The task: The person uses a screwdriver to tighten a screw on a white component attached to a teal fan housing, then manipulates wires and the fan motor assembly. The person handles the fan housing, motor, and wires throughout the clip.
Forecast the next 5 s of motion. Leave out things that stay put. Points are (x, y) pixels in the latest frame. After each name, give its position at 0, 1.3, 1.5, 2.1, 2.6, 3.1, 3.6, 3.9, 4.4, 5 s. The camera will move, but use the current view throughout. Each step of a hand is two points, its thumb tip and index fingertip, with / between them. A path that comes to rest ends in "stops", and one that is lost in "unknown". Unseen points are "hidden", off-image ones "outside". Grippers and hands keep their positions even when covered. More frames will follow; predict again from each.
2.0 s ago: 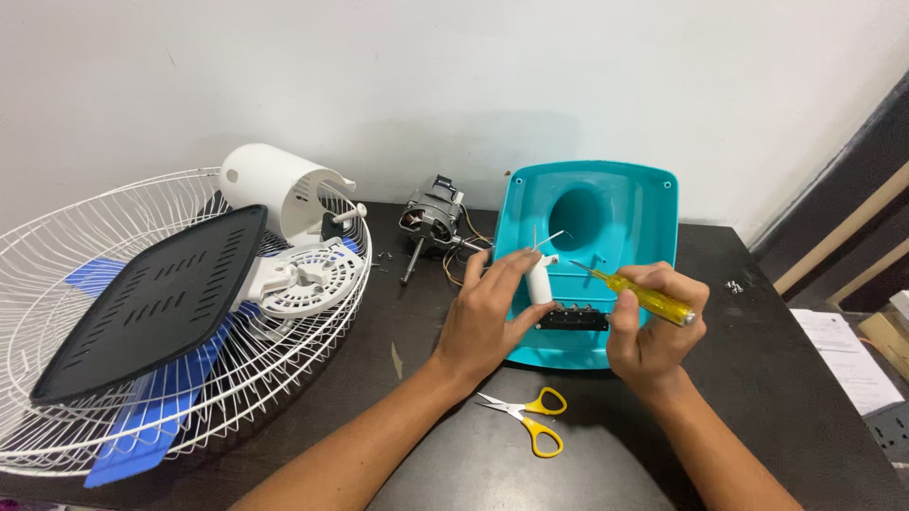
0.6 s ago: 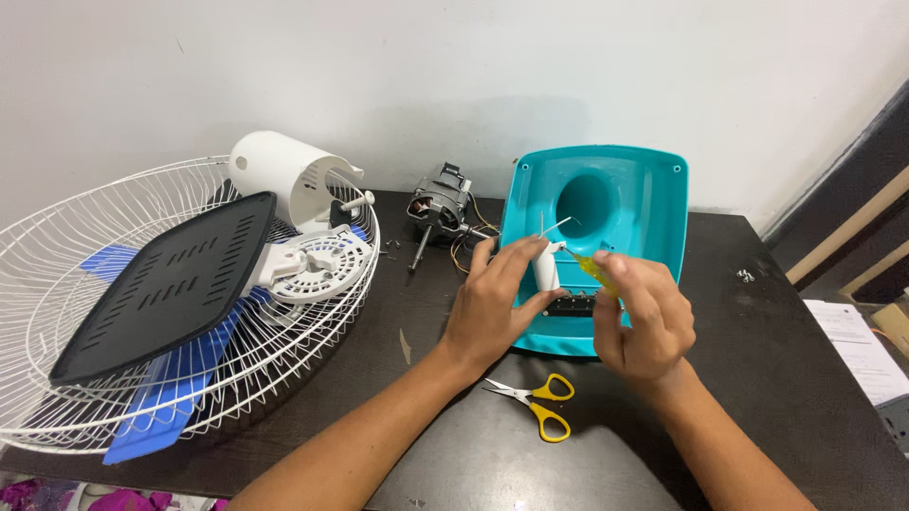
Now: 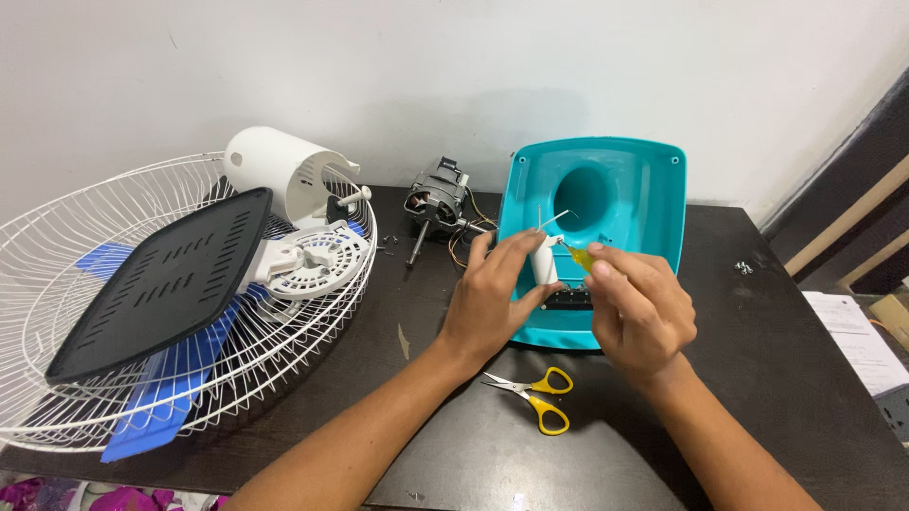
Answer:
yellow screwdriver: (581, 257) (584, 266) (581, 265) (575, 262) (586, 258) (602, 259) (601, 256) (601, 254) (605, 254) (593, 257)
right hand: (583, 263)/(599, 259) (570, 285)/(596, 278) (585, 278)/(597, 276) (572, 280)/(582, 277) (591, 275)/(594, 270) (599, 266)/(631, 257) (611, 255)/(631, 249) (620, 258)/(625, 243) (616, 257)/(628, 241) (595, 261)/(582, 259)

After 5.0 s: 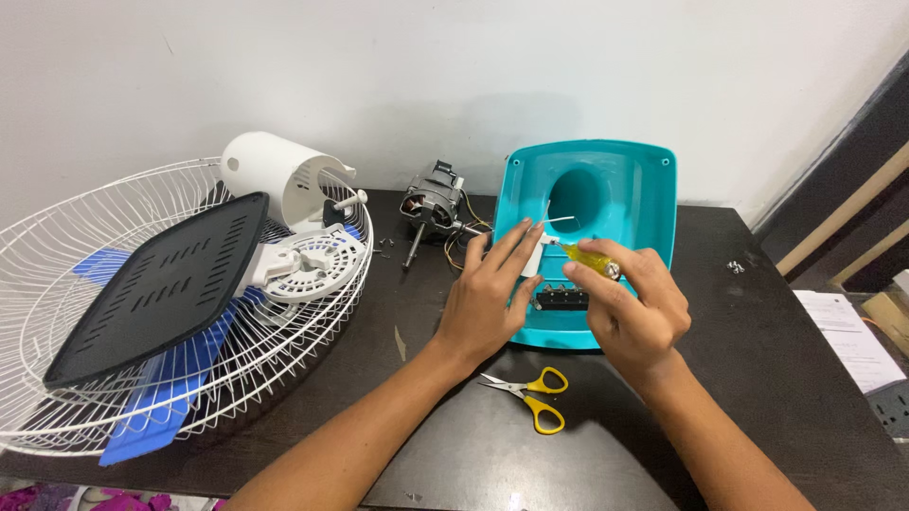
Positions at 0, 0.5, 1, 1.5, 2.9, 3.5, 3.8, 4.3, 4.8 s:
left hand: (538, 283)/(542, 227) (539, 278)/(524, 210) (544, 280)/(531, 223) stops
right hand: (590, 262)/(577, 260) (586, 260)/(600, 247) (598, 260)/(614, 234) (574, 263)/(614, 252) (572, 265)/(602, 258) (604, 261)/(612, 233) (564, 275)/(578, 262) (572, 274)/(589, 263) (559, 276)/(571, 269)

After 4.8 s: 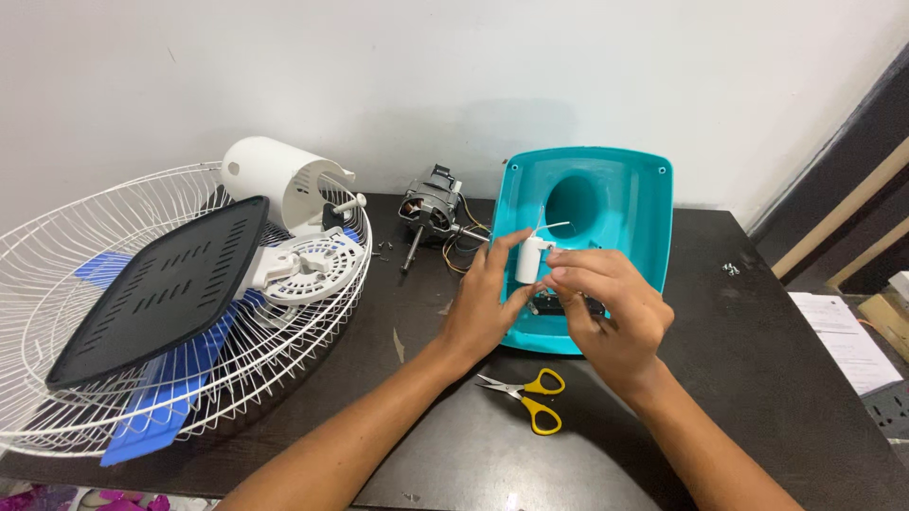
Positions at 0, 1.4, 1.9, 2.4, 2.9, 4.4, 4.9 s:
yellow screwdriver: hidden (572, 261) (569, 261) (589, 256) (570, 259) (553, 265) (555, 270)
left hand: (542, 285)/(524, 229) (545, 290)/(526, 234) (544, 289)/(524, 233) (540, 286)/(523, 227) (539, 286)/(521, 228) (522, 276)/(526, 226) (522, 276)/(522, 232)
right hand: (550, 275)/(561, 269) (578, 267)/(584, 252) (555, 267)/(577, 260) (592, 253)/(613, 244) (572, 258)/(587, 258) (556, 283)/(572, 294) (560, 280)/(563, 284)

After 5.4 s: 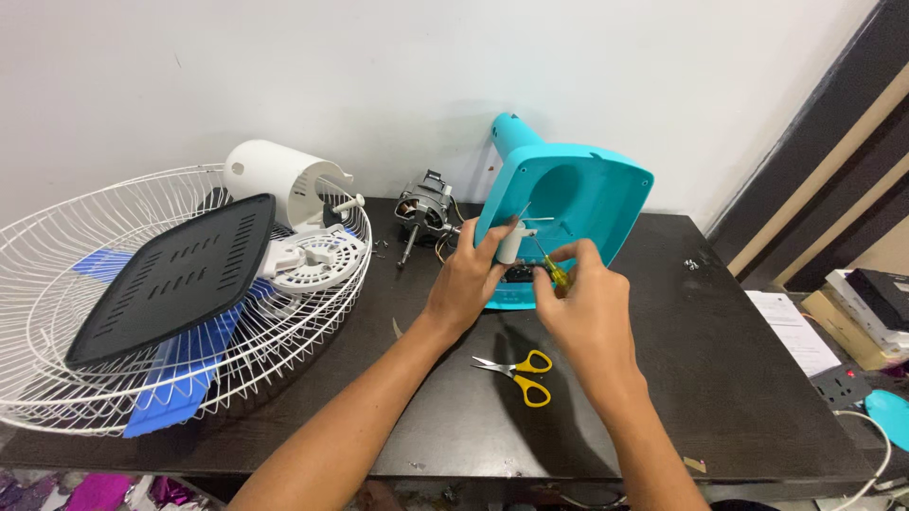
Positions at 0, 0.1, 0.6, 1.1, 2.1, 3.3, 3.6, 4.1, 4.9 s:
yellow screwdriver: (555, 273) (553, 271) (540, 256) (542, 272) (537, 257) (547, 271) (542, 264) (548, 277) (556, 276)
right hand: (540, 271)/(558, 261) (542, 262)/(556, 258) (538, 266)/(552, 281) (548, 255)/(527, 262) (540, 268)/(540, 267) (556, 260)/(533, 259) (545, 257)/(543, 248) (553, 262)/(525, 260) (547, 272)/(551, 260)

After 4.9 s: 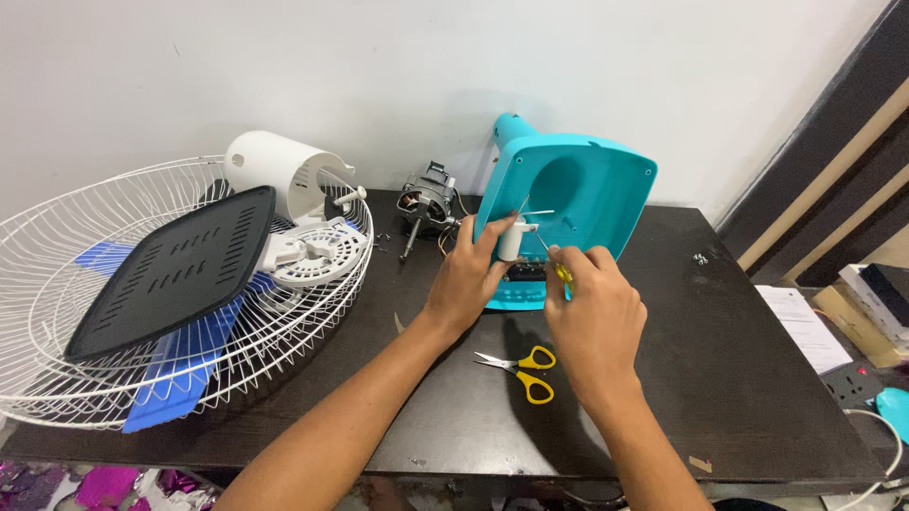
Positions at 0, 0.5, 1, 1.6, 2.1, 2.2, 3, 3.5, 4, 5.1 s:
yellow screwdriver: (561, 271) (543, 249) (544, 263) (594, 306) (677, 306) (689, 307) (714, 316) (732, 323) stops
teal fan base housing: (565, 213) (565, 211) (567, 214) (566, 217) (561, 229) (564, 231) (601, 237) (620, 228) (633, 213) (626, 220)
white cylindrical capacitor: (510, 240) (510, 238) (512, 240) (514, 240) (517, 242) (518, 243) (575, 256) (600, 242) hidden hidden
bundle of motor wires: (449, 237) (449, 237) (449, 237) (449, 237) (449, 237) (449, 237) (449, 237) (449, 237) (518, 243) (553, 241)
left hand: (512, 260)/(509, 214) (512, 260)/(509, 212) (511, 261)/(508, 216) (521, 261)/(513, 212) (528, 264)/(517, 209) (527, 267)/(519, 212) (571, 324)/(558, 227) (556, 294)/(541, 210) (499, 270)/(491, 236) (513, 247)/(502, 245)
right hand: (552, 266)/(557, 254) (542, 253)/(551, 256) (550, 253)/(532, 259) (605, 284)/(577, 283) (670, 317)/(687, 312) (681, 317)/(696, 311) (671, 237)/(705, 213) (668, 211)/(672, 208) (665, 230)/(652, 235) (644, 264)/(657, 255)

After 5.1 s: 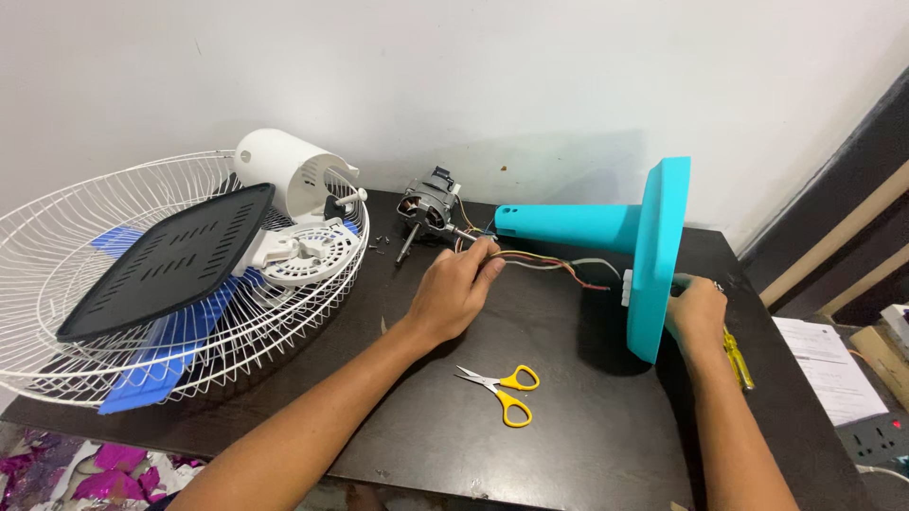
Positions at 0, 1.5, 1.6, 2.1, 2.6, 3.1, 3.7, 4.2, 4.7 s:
bundle of motor wires: (528, 260) (488, 243) (490, 244) (469, 221) (476, 226) (467, 226) (431, 241) (434, 246) (431, 254)
left hand: (502, 262)/(494, 259) (473, 256)/(467, 259) (473, 257)/(467, 262) (455, 232)/(453, 247) (455, 237)/(459, 235) (466, 236)/(461, 243) (506, 280)/(501, 278) (504, 278)/(498, 281) (512, 304)/(507, 296)
right hand: (654, 288)/(670, 280) (633, 267)/(672, 201) (634, 262)/(654, 221) (674, 270)/(671, 266) (712, 262)/(701, 253) (675, 264)/(683, 246) (519, 298)/(506, 265) (529, 298)/(524, 292) (524, 306)/(522, 301)

